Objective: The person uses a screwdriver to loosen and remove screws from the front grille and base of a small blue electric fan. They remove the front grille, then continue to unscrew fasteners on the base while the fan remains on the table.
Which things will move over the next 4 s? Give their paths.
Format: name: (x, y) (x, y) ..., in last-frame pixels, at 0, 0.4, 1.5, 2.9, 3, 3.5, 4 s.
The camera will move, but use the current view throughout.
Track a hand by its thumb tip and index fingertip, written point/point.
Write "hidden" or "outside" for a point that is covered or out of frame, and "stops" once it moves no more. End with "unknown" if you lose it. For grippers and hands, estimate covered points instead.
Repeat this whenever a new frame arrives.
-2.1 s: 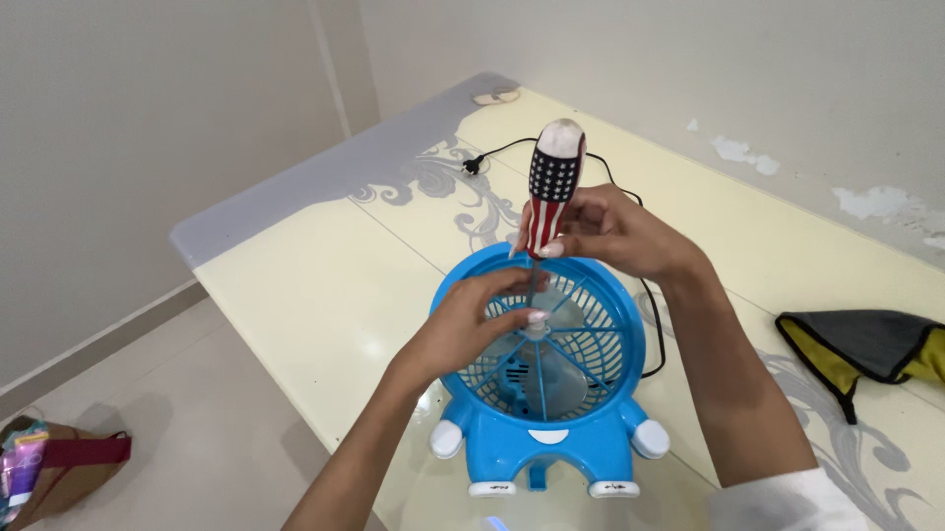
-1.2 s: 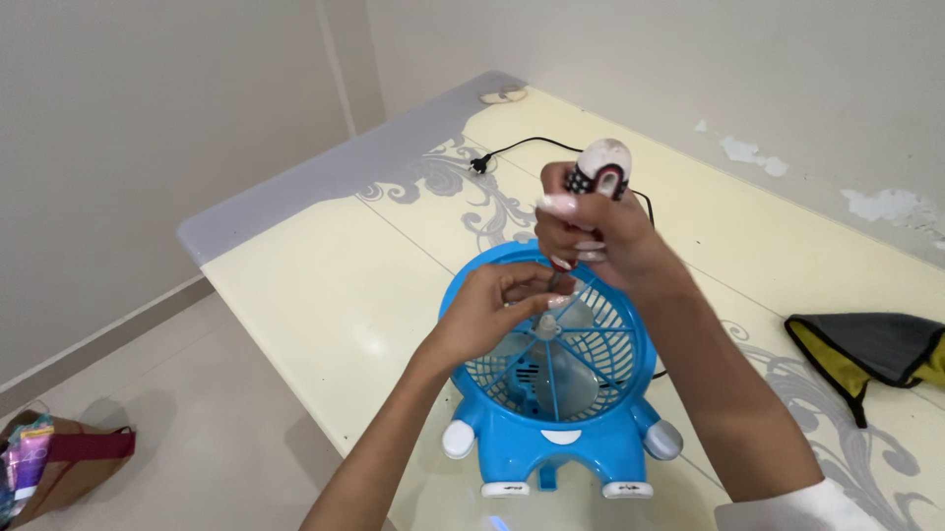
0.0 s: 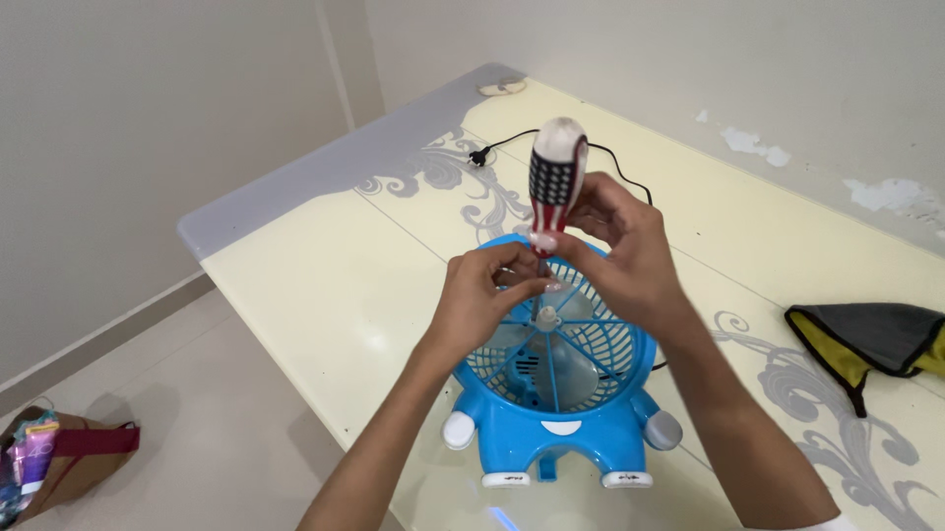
stars-and-stripes screwdriver: (551, 211) (570, 209) (561, 207) (560, 206) (559, 206) (571, 195) (572, 196)
left hand: (545, 285)/(536, 276) (544, 279)/(556, 264) (546, 279)/(553, 267) (544, 282)/(537, 266) (546, 284)/(534, 268) (540, 286)/(549, 271) (550, 287)/(545, 271)
right hand: (538, 242)/(549, 198) (578, 232)/(551, 194) (561, 239)/(553, 198) (532, 258)/(551, 213) (536, 249)/(571, 199) (564, 233)/(567, 190) (547, 242)/(581, 191)

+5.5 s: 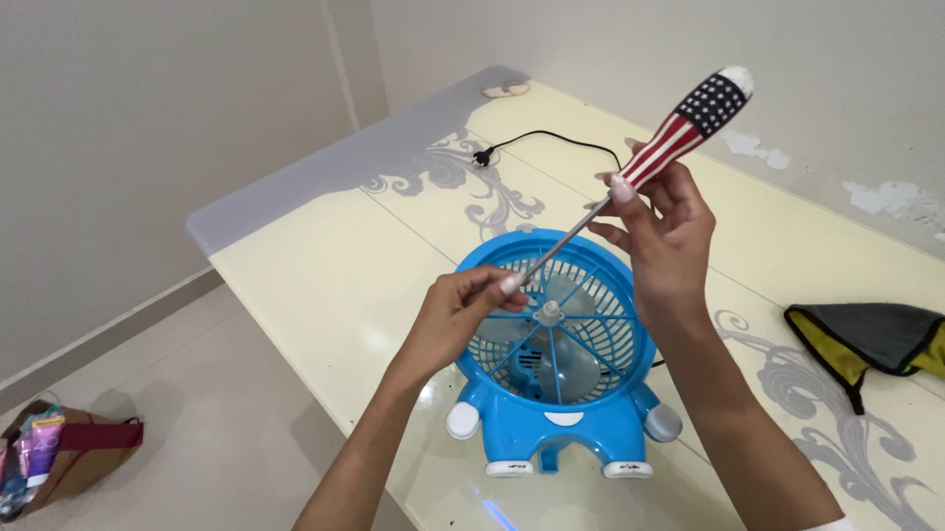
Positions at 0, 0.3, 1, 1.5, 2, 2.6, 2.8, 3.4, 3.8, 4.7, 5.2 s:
stars-and-stripes screwdriver: (650, 159) (656, 164) (865, 234) (817, 282) (813, 274) (683, 227) (596, 249) (565, 295) (713, 272) (716, 296) (635, 269)
left hand: (511, 284)/(524, 286) (518, 293)/(525, 288) (693, 336)/(709, 335) (677, 365)/(685, 351) (684, 358)/(691, 348) (563, 279)/(573, 269) (519, 298)/(524, 286) (513, 316)/(521, 306) (606, 300)/(612, 288) (639, 309)/(650, 290) (463, 290)/(453, 252)
right hand: (618, 182)/(630, 150) (626, 186)/(639, 154) (816, 255)/(836, 234) (786, 298)/(804, 287) (782, 289)/(800, 278) (677, 240)/(674, 230) (579, 268)/(582, 254) (542, 314)/(562, 302) (681, 290)/(704, 283) (687, 301)/(702, 307) (600, 283)/(629, 291)

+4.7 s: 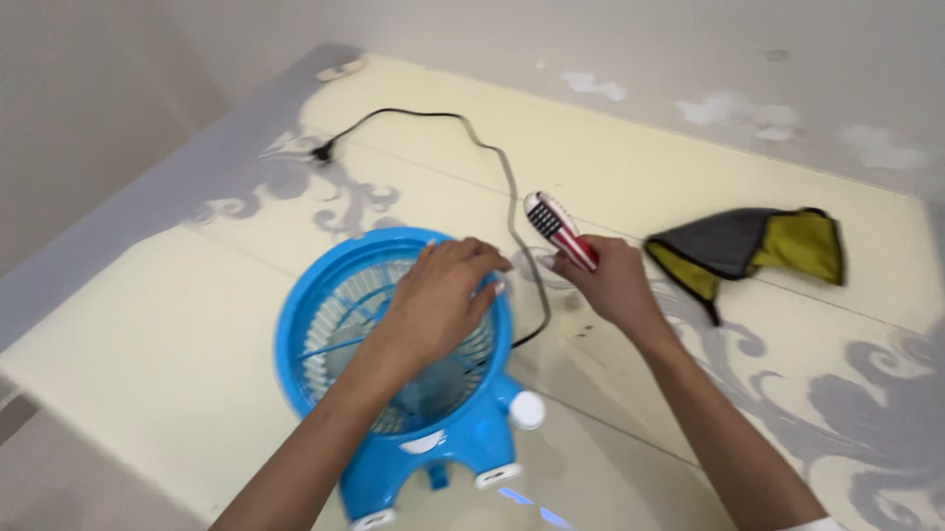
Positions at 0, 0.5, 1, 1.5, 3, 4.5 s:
stars-and-stripes screwdriver: (576, 249) (494, 243) (483, 231) (452, 196) (404, 195) (480, 221)
small blue electric fan: (403, 361) (423, 352) (410, 346) (375, 311) (314, 286) (332, 337)
left hand: (494, 291)/(502, 268) (314, 318)/(292, 279) (316, 305)/(300, 276) (470, 320)/(436, 262) (244, 266)/(190, 242) (451, 368)/(446, 333)
right hand: (550, 263)/(567, 263) (462, 268)/(497, 265) (460, 256)/(492, 258) (439, 219)/(474, 218) (361, 201)/(397, 225) (450, 234)/(475, 244)

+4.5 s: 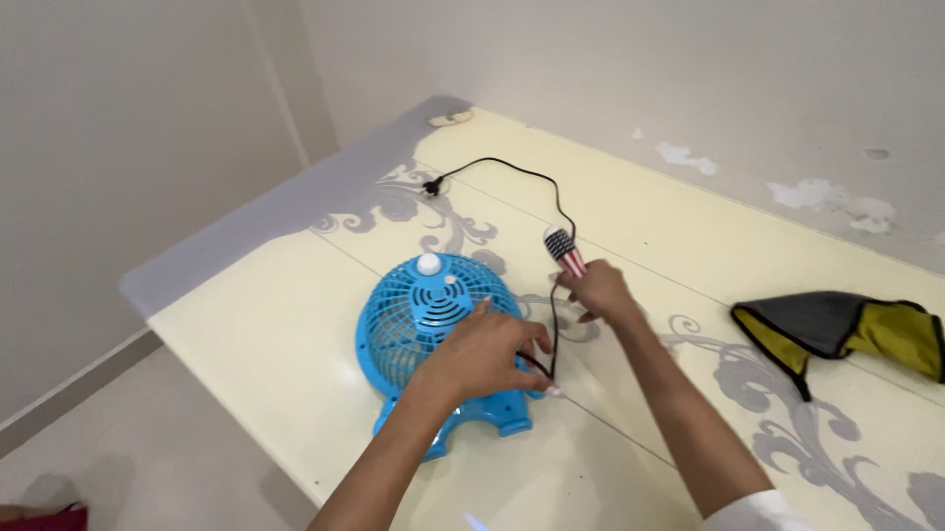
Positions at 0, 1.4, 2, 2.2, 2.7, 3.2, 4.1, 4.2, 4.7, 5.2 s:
stars-and-stripes screwdriver: (573, 264) (468, 231) (556, 245) (602, 237) (518, 249) (490, 231) (543, 265) (570, 252) (606, 316) (596, 334)
small blue electric fan: (440, 342) (466, 346) (512, 377) (505, 376) (511, 379) (509, 373) (480, 351) stops
black power cord with plug: (557, 192) (526, 180) (536, 190) (545, 216) (543, 213) (511, 196) (510, 205) stops
left hand: (545, 389)/(541, 357) (427, 267)/(419, 262) (480, 289)/(475, 281) (482, 299)/(477, 270) (496, 319)/(482, 280) (493, 314)/(482, 282) (479, 300)/(450, 267) (484, 302)/(465, 264) (529, 346)/(534, 321) (534, 347)/(533, 323)
right hand: (544, 271)/(563, 284) (440, 245)/(453, 250) (533, 246)/(537, 255) (569, 234)/(579, 245) (494, 259)/(510, 263) (463, 244)/(484, 237) (522, 267)/(530, 269) (550, 248)/(545, 253) (593, 306)/(581, 316) (583, 330)/(573, 336)

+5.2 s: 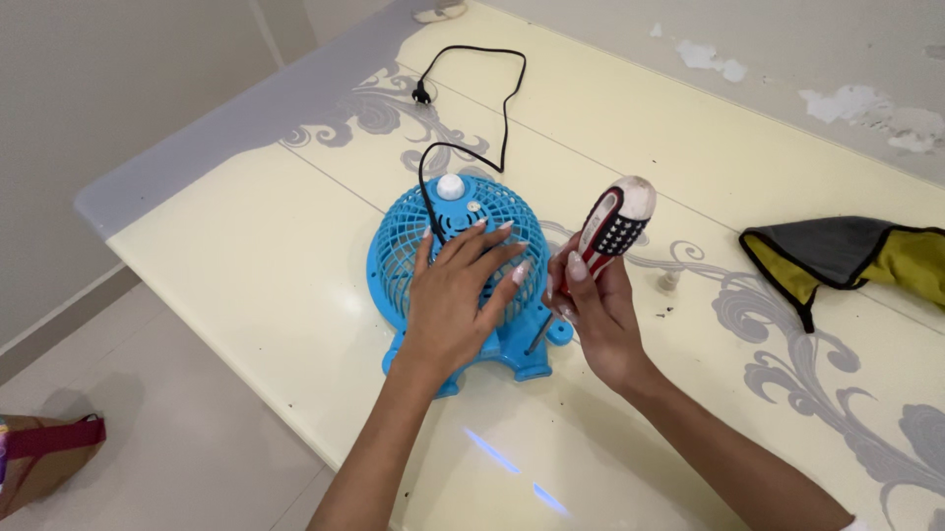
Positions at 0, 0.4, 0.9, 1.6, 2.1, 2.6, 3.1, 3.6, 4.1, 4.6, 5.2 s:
stars-and-stripes screwdriver: (589, 261) (587, 268) (564, 295) (579, 302) (576, 293) (562, 296) (573, 292) (567, 291) (566, 294) (561, 285) (561, 293)
left hand: (520, 275)/(522, 248) (517, 276)/(521, 250) (503, 282)/(520, 266) (508, 298)/(516, 294) (506, 303)/(514, 315) (506, 301)/(507, 324) (510, 305)/(505, 333) (504, 302)/(498, 333) (508, 303)/(501, 334) (509, 316)/(511, 306) (564, 321)/(573, 274)
right hand: (575, 256)/(564, 263) (568, 267)/(556, 273) (537, 307)/(543, 288) (532, 284)/(548, 296) (595, 334)/(594, 307) (559, 291)/(602, 219) (536, 283)/(553, 292) (581, 321)/(553, 314) (542, 280)/(558, 262) (561, 314)/(568, 298) (573, 287)/(615, 222)

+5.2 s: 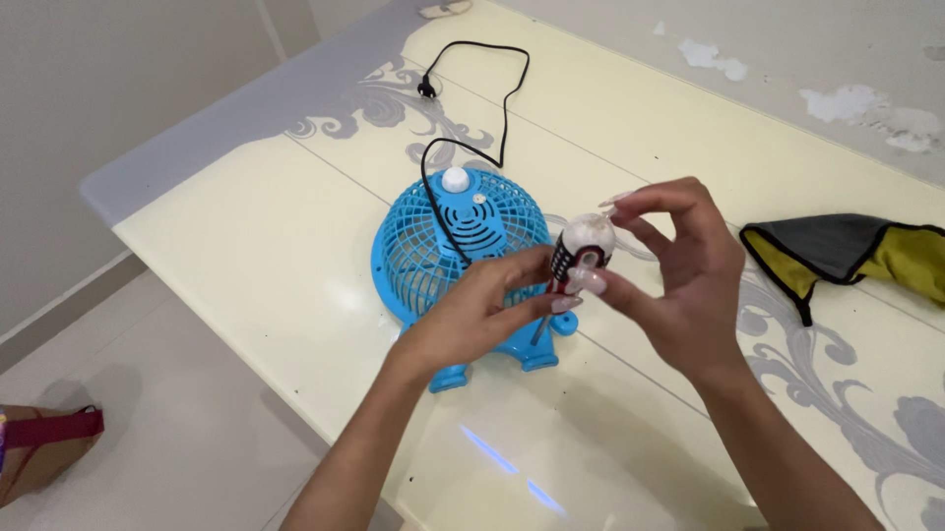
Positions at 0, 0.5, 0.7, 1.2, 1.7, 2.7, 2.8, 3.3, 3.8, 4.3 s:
left hand: (570, 307)/(580, 261) (580, 315)/(545, 270) (561, 304)/(567, 229) (590, 307)/(563, 265) (565, 319)/(581, 253) (566, 325)/(568, 251) (559, 325)/(577, 274) (584, 311)/(544, 285) (560, 332)/(570, 269) (580, 314)/(549, 278)
right hand: (581, 271)/(623, 208) (555, 279)/(599, 216) (576, 292)/(567, 223) (578, 303)/(595, 220) (561, 302)/(546, 231) (570, 307)/(565, 222) (591, 310)/(561, 227) (564, 309)/(605, 224) (572, 310)/(576, 230) (588, 301)/(582, 236)

